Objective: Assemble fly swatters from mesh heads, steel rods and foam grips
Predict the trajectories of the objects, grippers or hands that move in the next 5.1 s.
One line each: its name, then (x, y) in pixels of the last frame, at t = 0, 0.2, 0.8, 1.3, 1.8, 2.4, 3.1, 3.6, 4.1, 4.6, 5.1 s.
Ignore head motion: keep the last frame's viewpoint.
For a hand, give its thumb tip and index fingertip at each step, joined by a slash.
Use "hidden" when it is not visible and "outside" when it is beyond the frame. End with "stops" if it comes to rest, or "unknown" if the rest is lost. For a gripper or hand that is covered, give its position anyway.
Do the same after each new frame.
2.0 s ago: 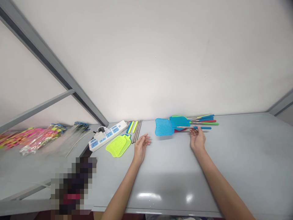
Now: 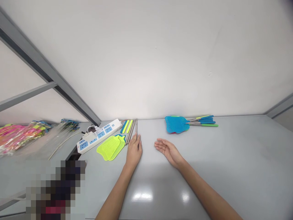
steel rod: (136, 130) (138, 130) (155, 141) (151, 145) (152, 150) (150, 148) (160, 141) (162, 141) (167, 144) (169, 141) (170, 141)
left hand: (141, 142)/(142, 135) (143, 144)/(144, 136) (159, 154)/(163, 149) (154, 150)/(156, 144) (156, 151)/(158, 153) (154, 150)/(156, 149) (152, 147)/(154, 145) (152, 147)/(153, 146) (154, 148)/(156, 148) (142, 142)/(145, 140) (130, 141)/(126, 136)
right hand: (164, 141)/(159, 139) (164, 141)/(159, 139) (164, 142)/(160, 140) (164, 141)/(160, 142) (169, 138)/(164, 138) (160, 152)/(156, 145) (171, 136)/(168, 135) (173, 135)/(171, 137) (169, 137)/(164, 143) (172, 136)/(166, 139) (172, 136)/(167, 138)

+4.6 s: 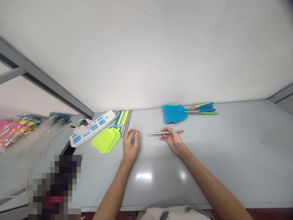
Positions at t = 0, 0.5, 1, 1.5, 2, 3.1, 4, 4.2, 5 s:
neon yellow-green mesh swatter head: (104, 140) (104, 140) (109, 140) (109, 141) (110, 141) (138, 144) (140, 148) (142, 150) (150, 159)
left hand: (137, 134)/(140, 132) (125, 134)/(120, 129) (124, 135)/(124, 129) (122, 139)/(122, 130) (117, 139)/(116, 128) (135, 149)/(140, 152) (129, 142)/(130, 144) (131, 137)/(134, 136) (153, 142)/(155, 145)

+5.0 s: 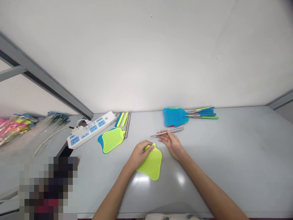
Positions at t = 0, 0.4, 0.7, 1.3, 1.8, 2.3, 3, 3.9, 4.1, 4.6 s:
left hand: (153, 146)/(155, 148) (152, 145)/(152, 150) (152, 145)/(153, 149) (153, 146)/(155, 150) (153, 145)/(155, 149) (153, 145)/(155, 149) (153, 145)/(155, 149) (153, 146)/(154, 152) (154, 147)/(154, 153) (155, 148)/(154, 155)

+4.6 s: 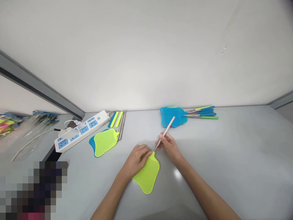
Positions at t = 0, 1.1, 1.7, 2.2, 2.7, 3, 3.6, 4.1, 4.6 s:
steel rod: (165, 134) (163, 135) (163, 135) (171, 133) (172, 134) (171, 136) (164, 144) stops
neon yellow-green mesh swatter head: (147, 173) (146, 175) (147, 175) (146, 167) (134, 152) (133, 137) (124, 140) stops
left hand: (151, 152)/(149, 159) (150, 153)/(149, 160) (150, 152)/(149, 159) (141, 143)/(147, 145) (136, 143)/(142, 145) (144, 149)/(145, 144) (134, 141)/(142, 136) (138, 142)/(144, 141) (138, 142)/(143, 145)
right hand: (161, 135)/(160, 137) (160, 137)/(158, 141) (160, 137)/(157, 138) (168, 135)/(164, 135) (169, 134)/(164, 132) (167, 134)/(163, 132) (162, 139)/(154, 141) (161, 139)/(155, 143) (161, 138)/(155, 147)

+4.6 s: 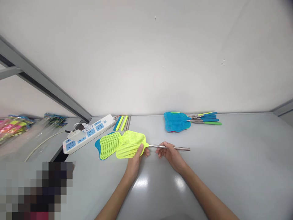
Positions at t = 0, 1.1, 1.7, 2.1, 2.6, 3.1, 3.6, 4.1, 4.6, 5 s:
left hand: (143, 145)/(148, 149) (143, 144)/(146, 145) (143, 145)/(146, 145) (143, 145)/(146, 145) (143, 145)/(146, 145) (144, 146)/(149, 153) (144, 147)/(150, 153) (147, 149)/(151, 158) (146, 148)/(151, 156) (146, 147)/(151, 155)
right hand: (165, 142)/(160, 151) (163, 144)/(159, 157) (163, 144)/(159, 156) (163, 144)/(158, 156) (163, 145)/(159, 156) (165, 143)/(166, 158) stops

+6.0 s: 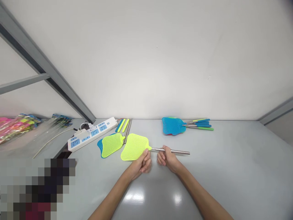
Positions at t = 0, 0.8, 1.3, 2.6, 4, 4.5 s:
steel rod: (171, 151) (170, 148) (168, 149) (172, 149) (170, 143) (169, 143)
left hand: (148, 149)/(147, 161) (147, 146)/(150, 157) (153, 151)/(153, 149) unknown
right hand: (163, 145)/(165, 158) (163, 142)/(161, 157) (161, 145)/(157, 152) (168, 143)/(164, 155) (165, 137)/(166, 148) (164, 137)/(165, 148)

